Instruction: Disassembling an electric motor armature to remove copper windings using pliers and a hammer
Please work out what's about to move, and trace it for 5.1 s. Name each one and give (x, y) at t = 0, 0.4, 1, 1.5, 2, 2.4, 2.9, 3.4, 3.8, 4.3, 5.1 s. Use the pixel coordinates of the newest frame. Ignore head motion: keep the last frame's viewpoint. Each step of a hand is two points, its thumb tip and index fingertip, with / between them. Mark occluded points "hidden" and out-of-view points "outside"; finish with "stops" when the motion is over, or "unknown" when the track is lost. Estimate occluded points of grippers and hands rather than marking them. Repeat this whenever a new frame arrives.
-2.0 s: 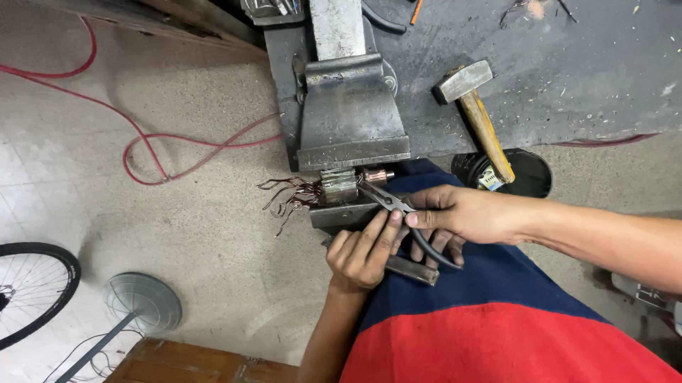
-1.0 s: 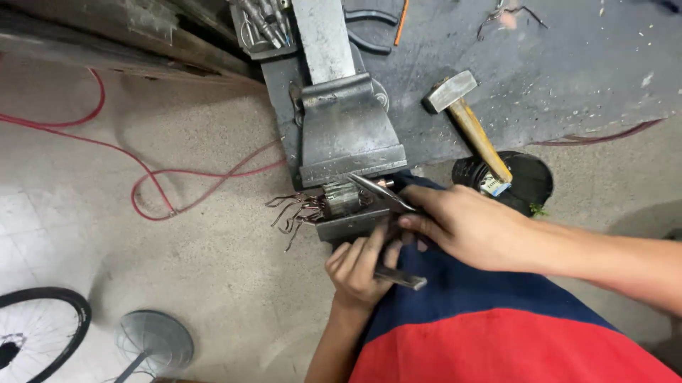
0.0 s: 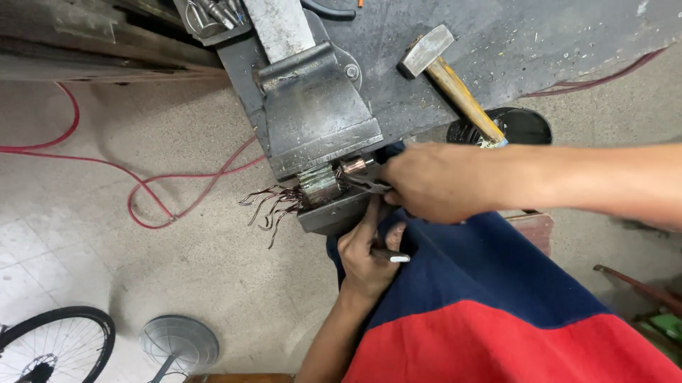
needle-nose pliers with dark handles: (378, 187) (386, 194) (348, 154) (394, 223) (396, 211) (397, 206) (400, 203) (398, 204) (394, 207) (377, 221) (366, 214)
flat steel chisel: (384, 254) (364, 249) (303, 224) (342, 221) (344, 215) (349, 213) (346, 212) (354, 215) (341, 210) (325, 203) (333, 213)
left hand: (398, 224)/(378, 198) (393, 221)/(384, 202) (338, 192)/(355, 232) (382, 209)/(386, 206) (376, 196)/(381, 203) (383, 195)/(387, 211) (380, 193)/(385, 217) (391, 192)/(397, 214) (386, 198)/(390, 232) (366, 195)/(363, 223) (358, 200)/(359, 230)
right hand: (388, 200)/(405, 195) (391, 210)/(399, 212) (350, 170)/(348, 148) (394, 244)/(385, 216) (387, 226)/(384, 237) (402, 226)/(397, 237) (393, 215)/(387, 227) (390, 222)/(394, 236) (393, 229)/(376, 204) (367, 240)/(353, 237) (347, 238)/(351, 240)

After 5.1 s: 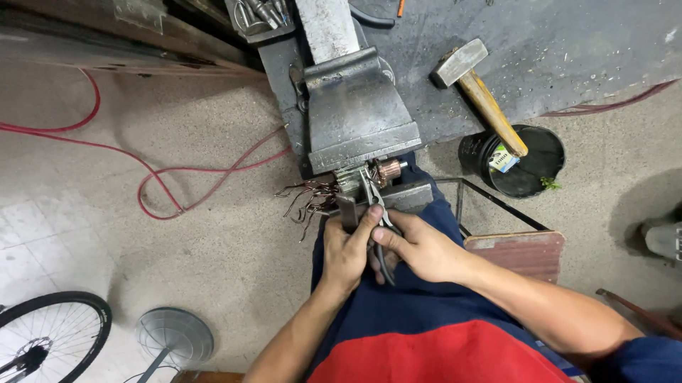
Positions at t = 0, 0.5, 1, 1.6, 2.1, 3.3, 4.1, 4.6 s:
needle-nose pliers with dark handles: (380, 218) (352, 220) (335, 251) (330, 277) (316, 258) (389, 285) (607, 110) (570, 23)
flat steel chisel: (348, 216) (318, 231) (303, 261) (303, 295) (285, 273) (353, 178) (419, 69) (437, 232)
left hand: (373, 205)/(373, 233) (344, 217)/(352, 227) (333, 253)/(345, 241) (335, 276)/(346, 266) (316, 256)/(327, 250) (370, 129)/(365, 131) (473, 59)/(440, 87) (464, 209)/(436, 231)
right hand: (362, 241)/(364, 243) (345, 243)/(356, 246) (336, 280)/(351, 272) (331, 302)/(342, 298) (316, 281)/(332, 277) (371, 303)/(346, 292) (572, 117)/(558, 118) (492, 97)/(514, 74)

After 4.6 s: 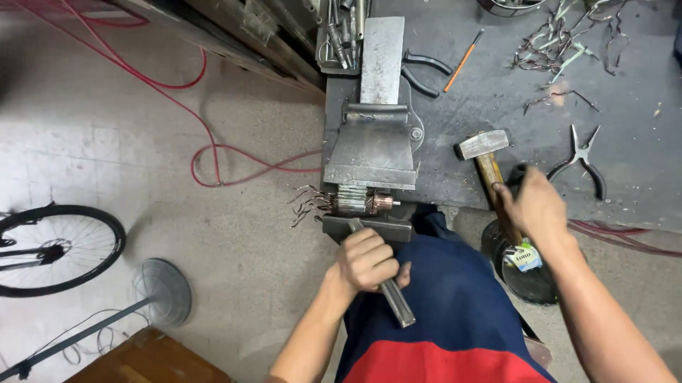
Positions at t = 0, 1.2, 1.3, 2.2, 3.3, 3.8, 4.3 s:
flat steel chisel: (382, 272) (272, 279) (271, 279) (264, 289) (290, 279) (344, 240) (348, 234)
wooden-handled hammer: (493, 179) (405, 306) (396, 379) (370, 260) (382, 251) (493, 239) (361, 333)
steel vise handle bar: hidden (356, 234) (356, 234) (356, 234) (356, 234) (364, 241) (371, 240)
left hand: (410, 261)/(382, 271) (294, 275)/(277, 281) (295, 275)/(276, 280) (287, 290)/(276, 286) (309, 275)/(300, 276) (350, 243)/(352, 234) (354, 240)/(351, 229)
right hand: (497, 185)/(525, 172) (393, 342)/(387, 350) (370, 373)/(394, 344) (386, 289)/(388, 295) (396, 270)/(404, 281) (492, 245)/(493, 253) (383, 311)/(395, 294)

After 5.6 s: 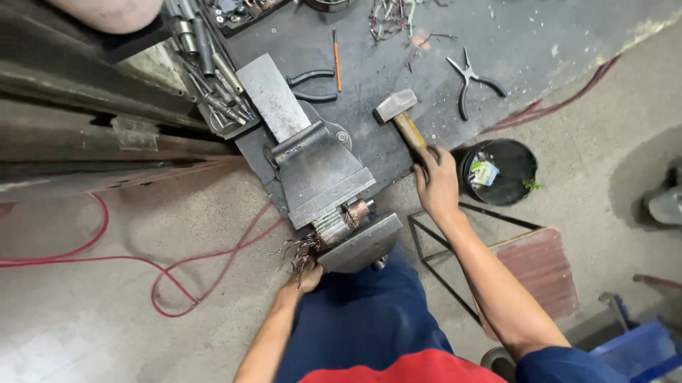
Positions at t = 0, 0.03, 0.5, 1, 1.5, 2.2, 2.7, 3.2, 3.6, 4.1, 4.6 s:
flat steel chisel: hidden hidden hidden hidden (276, 333) (356, 303) (343, 286) (342, 286) (343, 288) (347, 288) (352, 292)
wooden-handled hammer: (409, 131) (394, 145) (394, 145) (394, 145) (394, 145) (450, 199) (418, 293) (419, 306) (392, 312) (440, 343) (435, 324)
steel vise handle bar: hidden hidden hidden (335, 237) (301, 283) stops
left hand: (324, 264)/(321, 259) (328, 263)/(321, 260) (307, 268)/(307, 269) (297, 253)/(294, 261) (289, 329)/(290, 323) (380, 301)/(375, 302) (361, 283)/(363, 284) (380, 289)/(344, 293) (366, 275)/(348, 284) (367, 275)/(350, 281) (372, 276)/(356, 286)
right hand: (417, 172)/(420, 154) (414, 186)/(417, 173) (295, 267)/(303, 268) (318, 232)/(316, 242) (415, 190)/(431, 168) (435, 219)/(439, 221) (405, 325)/(423, 301) (415, 341)/(441, 329) (399, 327)/(421, 320) (444, 337)/(440, 328) (409, 333)/(425, 311)

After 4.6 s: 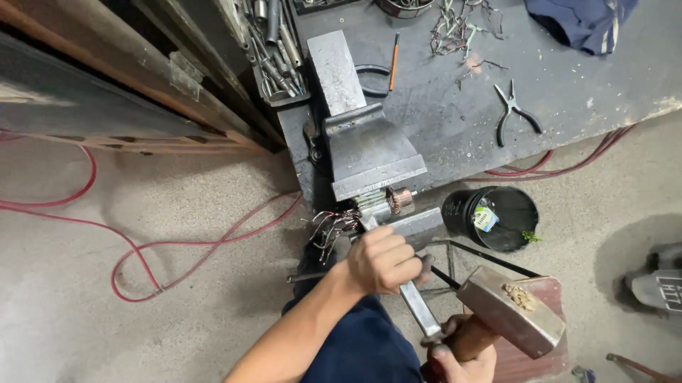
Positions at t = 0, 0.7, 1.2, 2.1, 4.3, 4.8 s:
flat steel chisel: (401, 276) (398, 261) (408, 261) (401, 240) (426, 266) (427, 265)
wooden-handled hammer: (488, 328) (480, 291) outside (465, 379) hidden hidden
left hand: (431, 259)/(403, 272) (434, 254)/(397, 258) (428, 235)/(410, 251) (420, 223)/(400, 242) (450, 252)/(426, 259) (447, 246)/(425, 259)
right hand: (434, 348)/(450, 331) (431, 336)/(453, 328) (427, 364)/(433, 378) (442, 362)/(443, 369) unknown

